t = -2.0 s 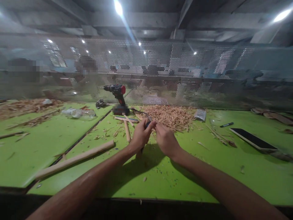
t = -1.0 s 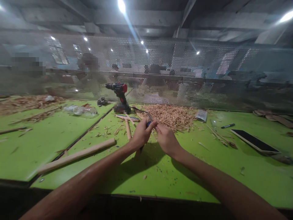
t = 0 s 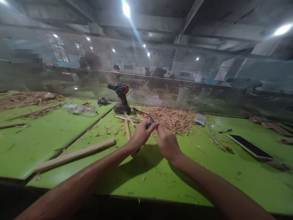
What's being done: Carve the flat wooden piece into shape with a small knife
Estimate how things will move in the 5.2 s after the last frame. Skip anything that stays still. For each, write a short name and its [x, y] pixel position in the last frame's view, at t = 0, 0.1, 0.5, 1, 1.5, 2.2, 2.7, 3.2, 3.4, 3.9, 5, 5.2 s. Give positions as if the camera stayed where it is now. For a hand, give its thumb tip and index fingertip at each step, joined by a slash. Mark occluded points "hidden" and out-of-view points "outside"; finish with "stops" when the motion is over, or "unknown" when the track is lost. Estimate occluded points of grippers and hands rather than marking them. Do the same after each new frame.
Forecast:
small carving knife: [152, 120] [153, 120] [153, 121] [153, 120] [153, 120] [154, 121] [153, 121] [153, 121] [152, 120] [153, 121] [166, 115] [159, 122]
right hand: [159, 130]/[153, 128] [158, 130]/[153, 129] [158, 131]/[152, 127] [159, 130]/[153, 126] [158, 129]/[152, 126] [156, 130]/[149, 129] [156, 130]/[149, 131] [158, 130]/[151, 125] [158, 130]/[151, 125] [155, 130]/[149, 132] [165, 121]/[160, 117] [160, 124]/[155, 124]

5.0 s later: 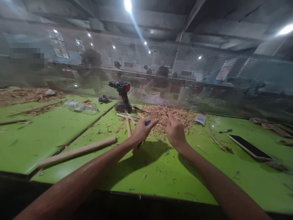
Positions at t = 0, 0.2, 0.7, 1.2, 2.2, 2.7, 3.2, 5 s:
small carving knife: [167, 114] [160, 121] [159, 125] [176, 118] [164, 125] [173, 119] [163, 127] [168, 123]
left hand: [163, 118]/[149, 126] [166, 123]/[152, 127] [167, 130]/[152, 132] [166, 135]/[153, 132] [159, 133]/[151, 131] [159, 135]/[150, 131] [161, 134]/[150, 131] unknown
right hand: [166, 120]/[161, 116] [161, 123]/[156, 123] [160, 128]/[154, 124] [172, 117]/[168, 114] [164, 126]/[157, 123] [170, 119]/[166, 116] [159, 128]/[154, 125] [163, 120]/[159, 124]

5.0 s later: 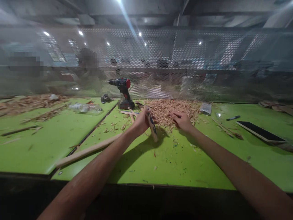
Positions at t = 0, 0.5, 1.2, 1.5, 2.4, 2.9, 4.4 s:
flat wooden piece with blue markings: hidden [154, 118] [164, 115] [166, 120] [157, 116] [158, 115] [167, 121]
small carving knife: [173, 115] [166, 115] [179, 109] [180, 109] [163, 118] [161, 122] [181, 111]
right hand: [168, 113]/[164, 117] [162, 119]/[162, 124] [172, 114]/[177, 114] [173, 111]/[176, 111] [165, 121]/[162, 123] [163, 124]/[162, 126] [182, 113]/[181, 115]

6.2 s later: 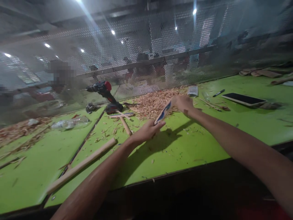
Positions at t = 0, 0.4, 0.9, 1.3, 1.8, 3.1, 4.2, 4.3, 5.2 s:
flat wooden piece with blue markings: [163, 114] [145, 106] [143, 109] [143, 108] [137, 109] [143, 122] [141, 121] [141, 121] [143, 123]
small carving knife: [165, 101] [167, 100] [165, 102] [163, 105] [157, 101] [155, 107] [165, 98] [162, 102] [158, 105]
left hand: [168, 121]/[155, 132] [150, 103]/[147, 116] [143, 102]/[146, 114] [145, 107]/[148, 113] [151, 105]/[144, 115] [160, 117]/[149, 118] [154, 119]/[146, 118] [154, 117]/[146, 118] [157, 121]/[148, 120]
right hand: [172, 101]/[171, 104] [168, 104]/[169, 104] [165, 106]/[165, 106] [157, 106]/[161, 110] [152, 107]/[153, 110] [152, 110]/[148, 112] [158, 100]/[161, 104] [153, 105]/[156, 109] [154, 108]/[156, 107]

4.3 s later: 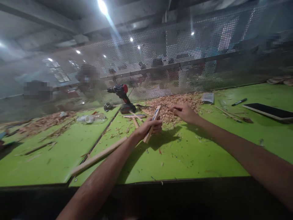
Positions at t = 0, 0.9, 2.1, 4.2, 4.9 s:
small carving knife: [174, 108] [170, 111] [168, 114] stops
right hand: [166, 110]/[168, 114] [166, 113]/[168, 112] [165, 116]/[162, 117] [164, 116]/[162, 116] [165, 114]/[163, 115]

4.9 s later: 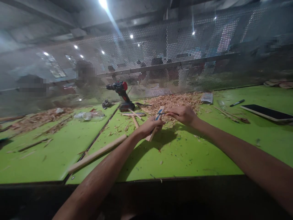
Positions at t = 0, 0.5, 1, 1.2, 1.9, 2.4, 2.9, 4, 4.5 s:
small carving knife: [166, 113] [183, 102] [167, 113] [166, 117] [167, 112] [187, 100] [168, 114] [168, 113] [166, 115]
left hand: [168, 123]/[159, 122] [169, 127]/[160, 126] [171, 119]/[160, 121] [173, 117]/[160, 122] [174, 122]/[161, 122] [173, 123]/[160, 122] [172, 121]/[160, 124] [172, 120]/[160, 123] [171, 122]/[160, 125]
right hand: [165, 113]/[163, 114] [177, 101]/[177, 106] [164, 113]/[162, 114] [162, 117]/[158, 117] [165, 114]/[163, 114] [181, 99]/[178, 102] [164, 115]/[162, 114] [164, 114]/[162, 114] [164, 115]/[163, 117]

